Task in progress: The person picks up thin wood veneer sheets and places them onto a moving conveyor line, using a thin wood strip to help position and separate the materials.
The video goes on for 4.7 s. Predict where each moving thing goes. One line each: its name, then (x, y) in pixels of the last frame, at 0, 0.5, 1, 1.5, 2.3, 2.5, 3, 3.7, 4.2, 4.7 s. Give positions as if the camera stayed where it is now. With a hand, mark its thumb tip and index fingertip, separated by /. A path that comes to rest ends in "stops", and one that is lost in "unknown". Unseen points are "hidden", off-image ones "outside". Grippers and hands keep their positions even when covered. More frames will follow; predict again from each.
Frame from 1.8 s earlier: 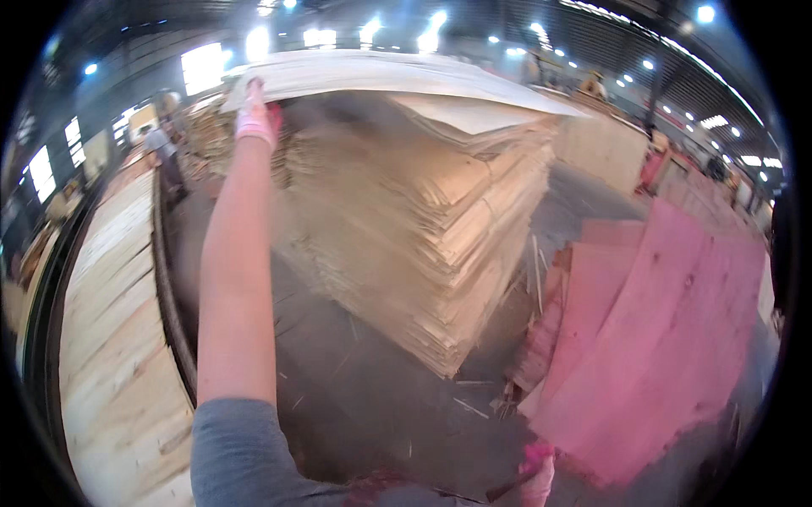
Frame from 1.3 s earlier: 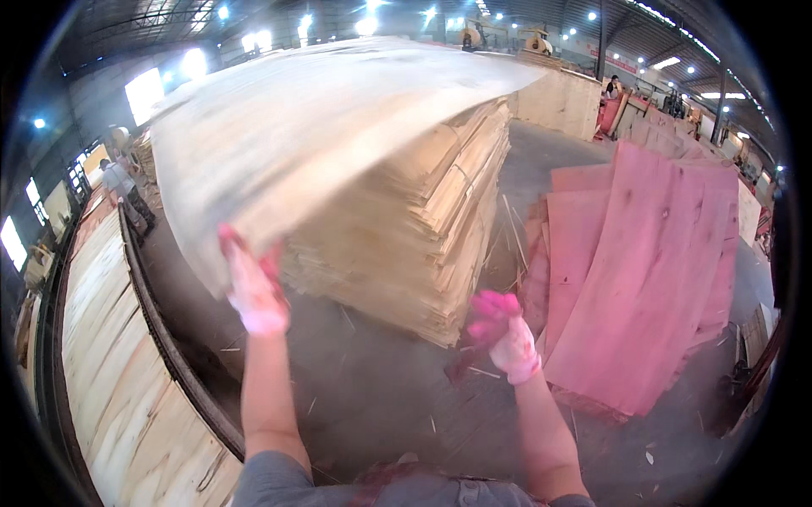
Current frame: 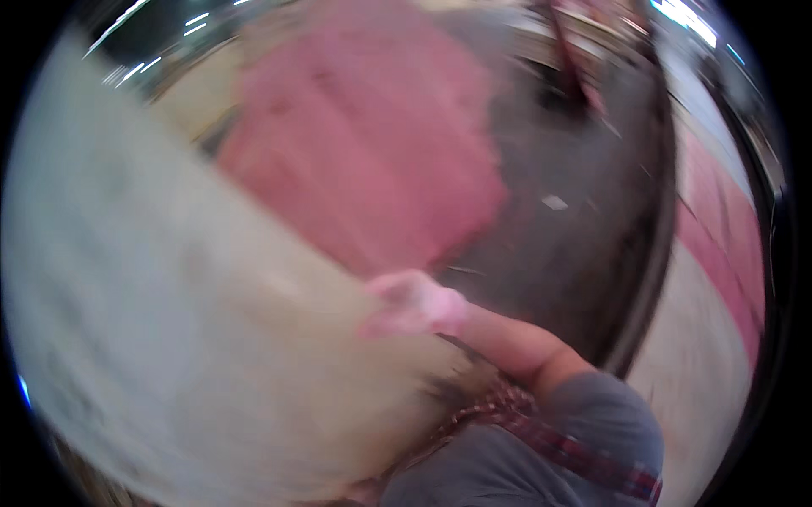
pale veneer sheet with gray stains: (178, 330) (450, 99) (626, 150) (697, 241) (705, 282) (702, 286) (697, 276) (700, 270) stops
dark metal scraper tool: (403, 294) (623, 247) (683, 266) (698, 301) (704, 313) (700, 318) (687, 271) (667, 299) (616, 448) (642, 357)
short thin wood strip: hidden (648, 422) (648, 422) (648, 422) (648, 422) (648, 422) (648, 422) (648, 422) (633, 432) (665, 356)
left hand: (305, 444)/(311, 430) (429, 250)/(442, 251) (523, 175)/(529, 184) (655, 149)/(656, 156) (674, 197)/(674, 196) (675, 201)/(673, 200) (675, 199)/(672, 201) (708, 234)/(704, 246) (676, 248)/(671, 254) (669, 271)/(665, 279)
right hand: (376, 325)/(364, 305) (608, 240)/(608, 232) (676, 254)/(675, 254) (696, 288)/(695, 293) (705, 301)/(701, 312) (704, 313)/(698, 321) (695, 282)/(695, 291) (675, 294)/(664, 307) (629, 435)/(608, 453) (642, 352)/(648, 367)

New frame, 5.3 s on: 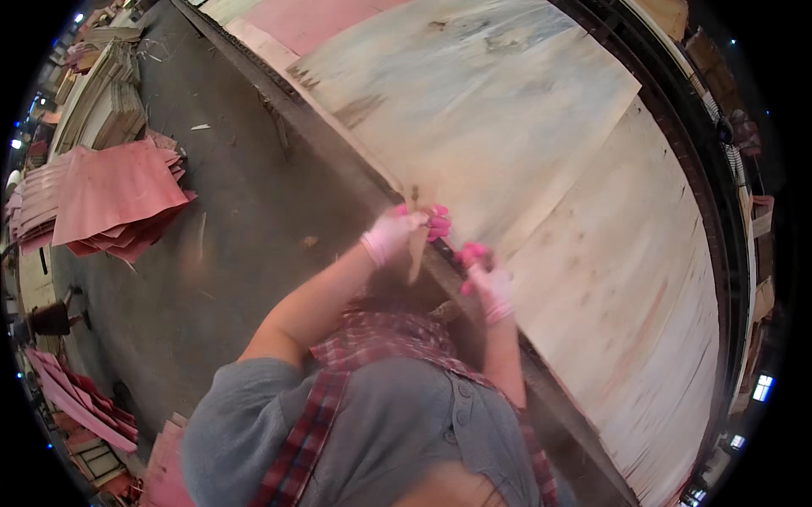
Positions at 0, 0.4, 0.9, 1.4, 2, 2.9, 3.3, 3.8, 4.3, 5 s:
dark metal scraper tool: (480, 264) (377, 187) (468, 39) (360, 63) (360, 47) (435, 66) (447, 49) (383, 136) (314, 200) (356, 347)
short thin wood strip: (416, 238) (334, 196) (438, 19) (314, 51) (319, 23) (424, 24) (429, 19) (420, 25) stops
left hand: (431, 222)/(442, 217) (344, 227)/(354, 224) (293, 126)/(299, 123) (314, 85)/(323, 95) (321, 48)/(320, 59) (345, 77)/(358, 56) unknown
right hand: (468, 262)/(471, 249) (358, 193)/(365, 183) (461, 40)/(465, 33) (349, 63)/(347, 63) (357, 43)/(353, 51) (419, 58)/(425, 52) (432, 41)/(435, 41) (380, 119)/(382, 130) (298, 192)/(312, 202) (383, 339)/(388, 332)

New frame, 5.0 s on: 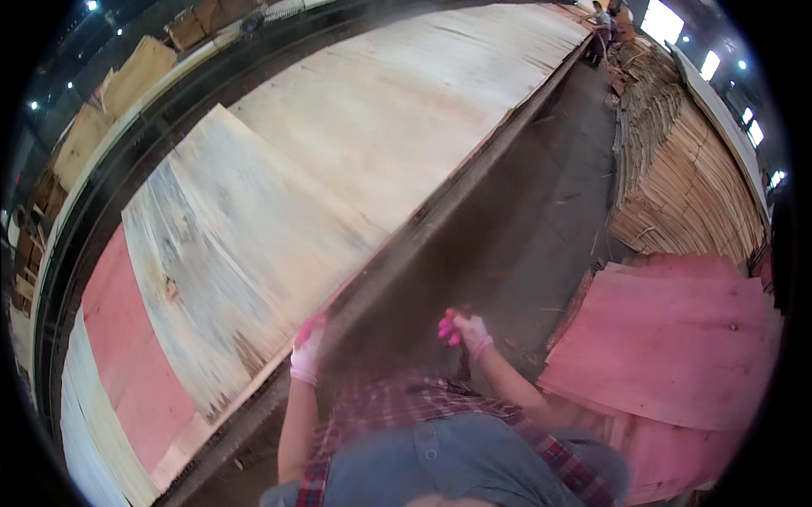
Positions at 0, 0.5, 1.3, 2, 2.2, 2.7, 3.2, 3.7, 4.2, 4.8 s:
dark metal scraper tool: (463, 342) (520, 242) (485, 105) (450, 180) (425, 234) (290, 286) (204, 283) (181, 454) outside outside
long thin wood strip: hidden (432, 103) (432, 103) (347, 175) (322, 248) (240, 267) hidden hidden hidden hidden
left hand: (320, 326)/(318, 316) (397, 187)/(412, 199) (469, 119)/(460, 131) (446, 196)/(434, 204) (452, 267)/(442, 273) (335, 431)/(322, 437) outside unknown
right hand: (452, 319)/(446, 316) (535, 211)/(524, 215) (477, 86)/(472, 89) (426, 173)/(427, 190) (412, 233)/(405, 252) (270, 289)/(270, 288) (191, 297)/(196, 294) (168, 462)/(172, 455) outside outside

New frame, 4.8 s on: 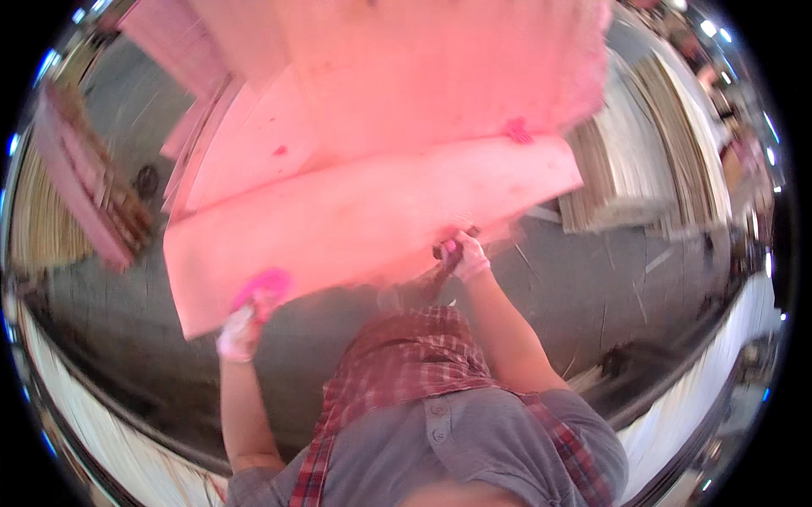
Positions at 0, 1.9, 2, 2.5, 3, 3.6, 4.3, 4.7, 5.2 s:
dark metal scraper tool: (448, 262) hidden outside outside outside outside outside outside outside
pink veneer sheet: (368, 222) outside outside outside outside outside outside outside outside

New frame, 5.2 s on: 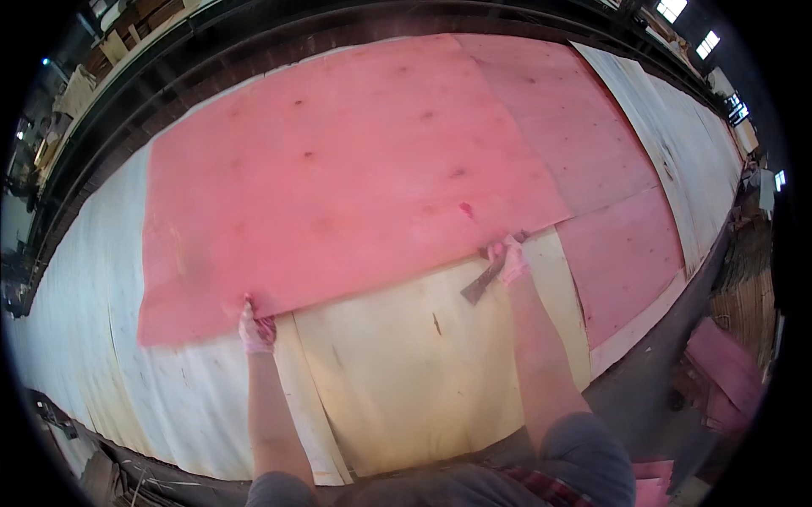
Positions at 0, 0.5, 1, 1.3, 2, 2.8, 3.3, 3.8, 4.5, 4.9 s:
dark metal scraper tool: (491, 270) (492, 248) (480, 266) (497, 267) (467, 431) outside hidden hidden outside hidden
pink veneer sheet: (349, 184) (342, 173) (357, 184) (318, 183) (346, 181) stops
left hand: (248, 300)/(250, 292) (236, 278)/(243, 275) (235, 289)/(245, 282) (242, 282)/(249, 276) (311, 416)/(323, 431) (384, 455)/(373, 423) outside outside outside outside
right hand: (507, 235)/(504, 231) (497, 207)/(497, 206) (486, 230)/(484, 228) (511, 223)/(507, 225) (452, 421)/(446, 419) outside unknown

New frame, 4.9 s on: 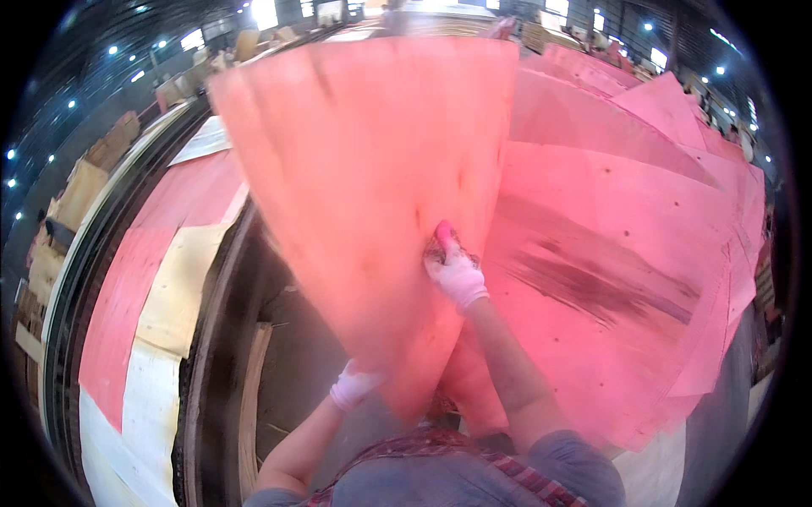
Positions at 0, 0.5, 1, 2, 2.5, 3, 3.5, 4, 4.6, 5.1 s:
dark metal scraper tool: (448, 251) (261, 347) (374, 445) (204, 306) (287, 255) (265, 233) (255, 205) (275, 214) (237, 216) (229, 269)
pink veneer sheet with magenta blot: (381, 190) (219, 312) (223, 315) (185, 370) (212, 343) (220, 346) (218, 334) (227, 355) (220, 355) (251, 362)
left hand: (385, 377)/(387, 362) (309, 449)/(305, 437) (260, 403)/(255, 380) (110, 364)/(112, 362) (162, 326)/(162, 336) (192, 378)/(204, 395) (192, 368)/(206, 373) (191, 361)/(203, 364) (207, 370)/(221, 371) (267, 409)/(273, 400)
right hand: (430, 257)/(443, 229) (256, 358)/(261, 331) (363, 458)/(359, 444) (190, 303)/(190, 302) (269, 253)/(281, 247) (260, 238)/(261, 240) (246, 211)/(247, 211) (263, 220)/(264, 219) (234, 225)/(234, 217) (235, 269)/(223, 270)

